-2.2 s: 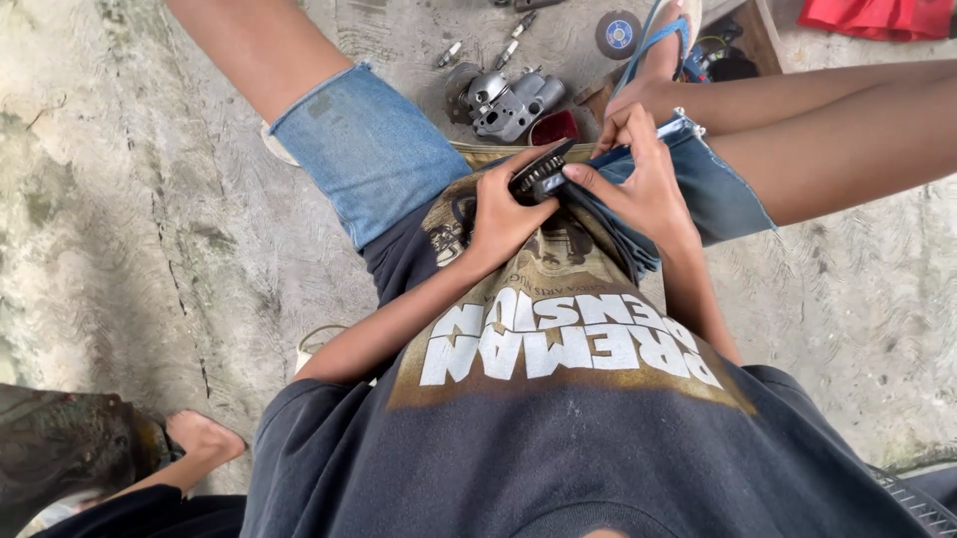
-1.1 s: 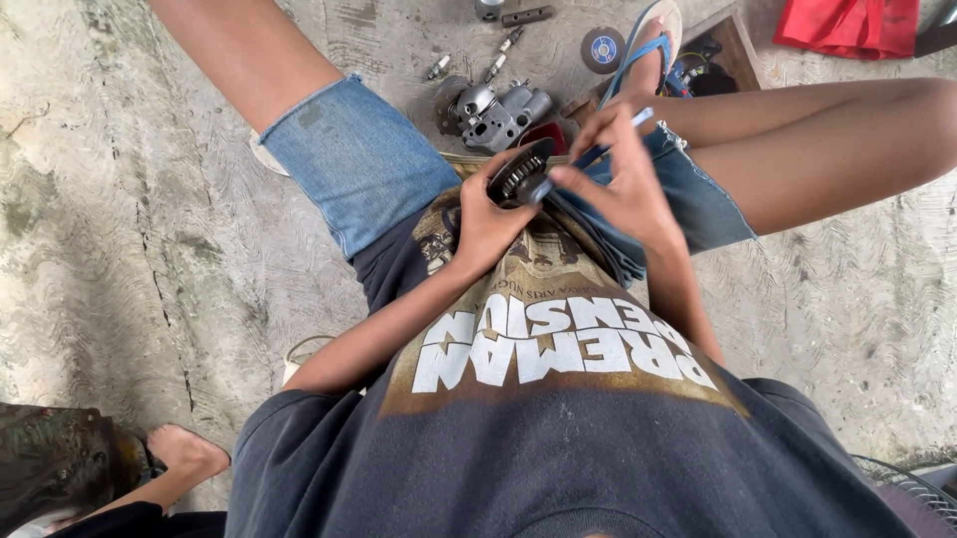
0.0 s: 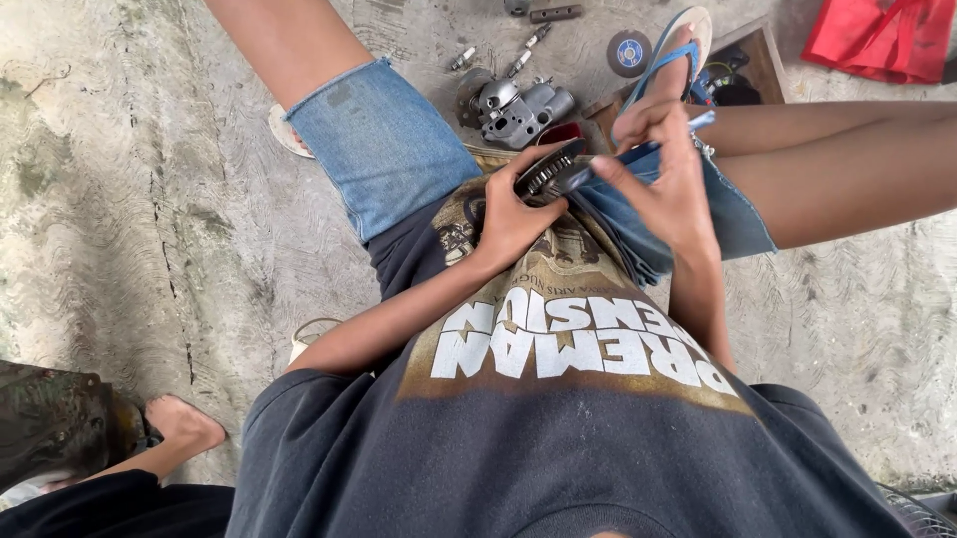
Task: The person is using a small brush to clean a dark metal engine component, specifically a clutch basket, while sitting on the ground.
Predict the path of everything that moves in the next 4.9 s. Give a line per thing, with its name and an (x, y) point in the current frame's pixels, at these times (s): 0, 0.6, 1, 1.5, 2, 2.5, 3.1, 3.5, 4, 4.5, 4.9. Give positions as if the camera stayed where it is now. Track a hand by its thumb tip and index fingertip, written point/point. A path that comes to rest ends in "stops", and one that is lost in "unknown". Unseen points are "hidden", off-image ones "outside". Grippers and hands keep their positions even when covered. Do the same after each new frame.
dark metal clutch basket with gear: (549, 172) (544, 167) (544, 168) (540, 165) (541, 162) (538, 162) (537, 158) (532, 152) (547, 158) (549, 158) (554, 167)
small blue-handled brush: (636, 151) (649, 143) (647, 146) (642, 141) (621, 151) (686, 123) (609, 107) (580, 143) (604, 146) (630, 136) (653, 127)
left hand: (559, 192)/(567, 137) (550, 189)/(558, 136) (554, 190)/(558, 137) (550, 183)/(551, 133) (563, 180)/(555, 138) (553, 186)/(552, 139) (554, 177)/(542, 144) (543, 171)/(523, 130) (577, 189)/(536, 112) (578, 180)/(559, 159) (590, 188)/(573, 163)
right hand: (586, 156)/(631, 124) (601, 143)/(646, 117) (600, 149)/(645, 126) (603, 134)/(638, 114) (586, 157)/(614, 134) (631, 122)/(658, 106) (616, 109)/(603, 107) (555, 133)/(557, 141) (576, 125)/(579, 134) (594, 169)/(602, 115) (595, 121)/(615, 110)

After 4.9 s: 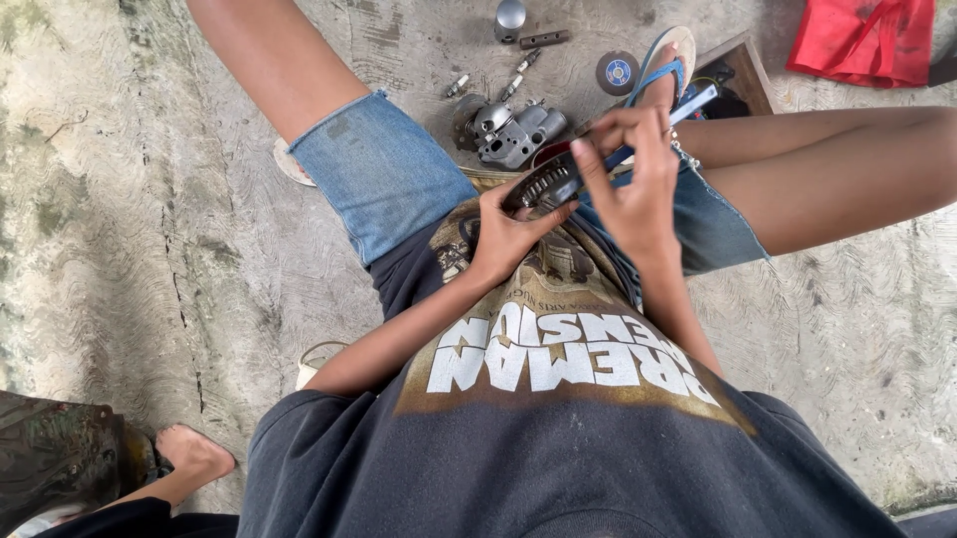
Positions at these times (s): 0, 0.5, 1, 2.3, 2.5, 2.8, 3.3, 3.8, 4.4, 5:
small blue-handled brush: (634, 143) (630, 148) (625, 157) (647, 144) (643, 150) (640, 150) (630, 154) (606, 157) (638, 153) (617, 158)
right hand: (579, 140)/(597, 129) (558, 145)/(576, 144) (561, 141)/(584, 145) (606, 136)/(652, 106) (617, 135)/(655, 109) (620, 134)/(649, 118) (611, 138)/(643, 127) (587, 137)/(623, 120) (611, 138)/(640, 125) (595, 132)/(615, 129)

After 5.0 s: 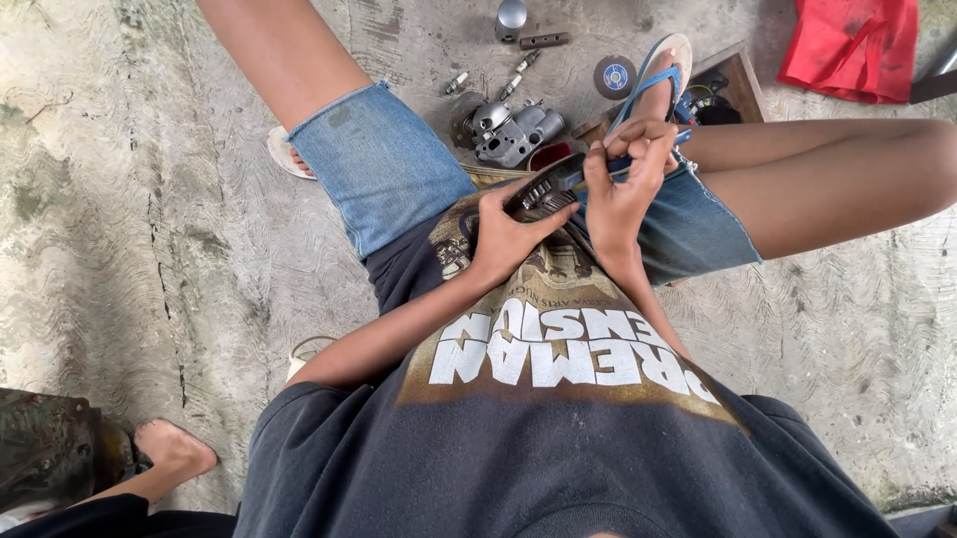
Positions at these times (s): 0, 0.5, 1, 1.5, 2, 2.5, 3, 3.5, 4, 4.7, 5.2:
dark metal clutch basket with gear: (541, 190) (541, 184) (538, 183) (546, 183) (535, 179) (503, 167) (529, 164) (538, 175) (541, 182) (551, 181) (542, 184)
small blue-handled brush: (624, 161) (626, 160) (653, 152) (621, 161) (600, 150) (550, 156) (593, 147) (606, 147) (644, 150) (648, 148) (627, 150)
left hand: (582, 204)/(564, 192) (573, 199)/(557, 192) (569, 202)/(554, 193) (576, 203)/(561, 180) (565, 196)/(554, 181) (533, 183)/(505, 154) (556, 196)/(535, 173) (561, 191)/(533, 165) (572, 201)/(548, 158) stops
right hand: (603, 135)/(623, 133) (611, 141)/(655, 116) (630, 136)/(654, 124) (602, 143)/(619, 143) (585, 129)/(599, 128) (547, 152)/(525, 147) (560, 152)/(553, 143) (574, 187)/(587, 127) (577, 149)/(575, 156) (612, 126)/(627, 157) (589, 128)/(594, 145)

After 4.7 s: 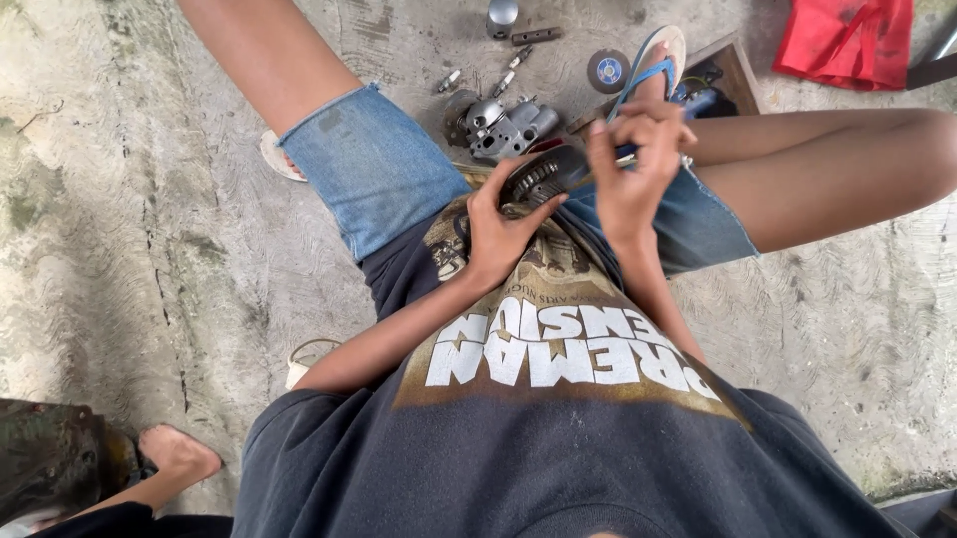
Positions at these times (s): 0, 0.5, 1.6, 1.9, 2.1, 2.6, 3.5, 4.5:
small blue-handled brush: (640, 140) (618, 144) (631, 148) (643, 149) (610, 151) (618, 147) (636, 150) (609, 154)
right hand: (603, 119)/(618, 151) (579, 123)/(584, 140) (586, 143)/(602, 149) (593, 137)/(604, 136) (577, 135)/(583, 138) (582, 135)/(596, 157) (610, 127)/(622, 132) (569, 140)/(585, 151)

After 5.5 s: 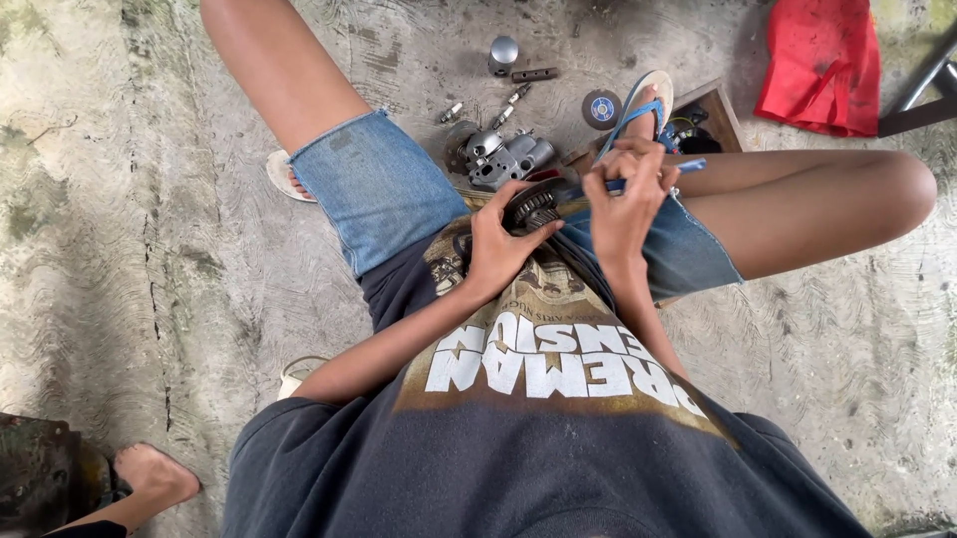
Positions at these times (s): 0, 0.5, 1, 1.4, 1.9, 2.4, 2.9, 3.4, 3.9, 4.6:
dark metal clutch basket with gear: (534, 206) (526, 208) (528, 209) (531, 206) (529, 199) (535, 202) (533, 205) (531, 201) (528, 201) (516, 190)
small blue-handled brush: (628, 182) (571, 199) (603, 182) (610, 181) (628, 179) (603, 187) (607, 179) (629, 175) (617, 173) (571, 192)
left hand: (561, 217)/(542, 186) (560, 221)/(541, 188) (558, 220)/(539, 188) (558, 216)/(538, 184) (556, 210)/(534, 181) (563, 214)/(543, 181) (561, 214)/(543, 182) (558, 210)/(536, 179) (557, 206)/(536, 175) (539, 204)/(513, 178)
right hand: (597, 162)/(616, 166) (556, 172)/(559, 173) (565, 172)/(572, 182) (572, 170)/(577, 186) (605, 167)/(617, 167) (577, 175)/(582, 178) (580, 167)/(583, 167) (602, 163)/(604, 162) (595, 157)/(610, 167) (566, 166)/(552, 161)

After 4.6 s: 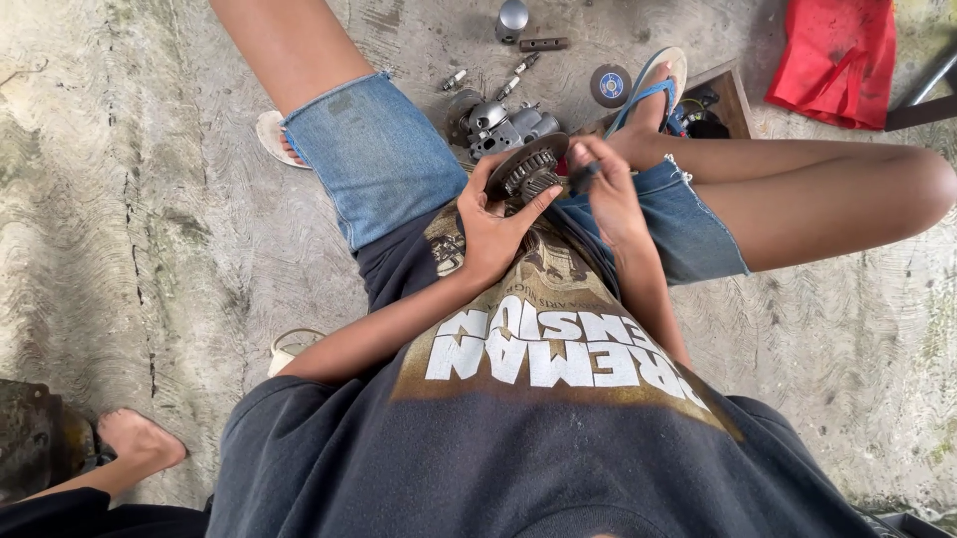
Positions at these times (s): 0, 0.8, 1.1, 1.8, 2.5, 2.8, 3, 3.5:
dark metal clutch basket with gear: (529, 169) (553, 183) (540, 179) (534, 191) (542, 181) (543, 182) (548, 184) (546, 190)
small blue-handled brush: (583, 173) (605, 171) (652, 148) (613, 155) (666, 153) (647, 159) (649, 158) (632, 174)
left hand: (553, 185)/(527, 156) (576, 205)/(557, 160) (572, 200)/(553, 169) (567, 200)/(555, 170) stops
right hand: (580, 146)/(565, 140) (573, 157)/(571, 163) (630, 122)/(630, 130) (562, 144)/(564, 158) (644, 130)/(644, 137) (606, 146)/(607, 143) (611, 149)/(606, 148) (588, 168)/(588, 179)

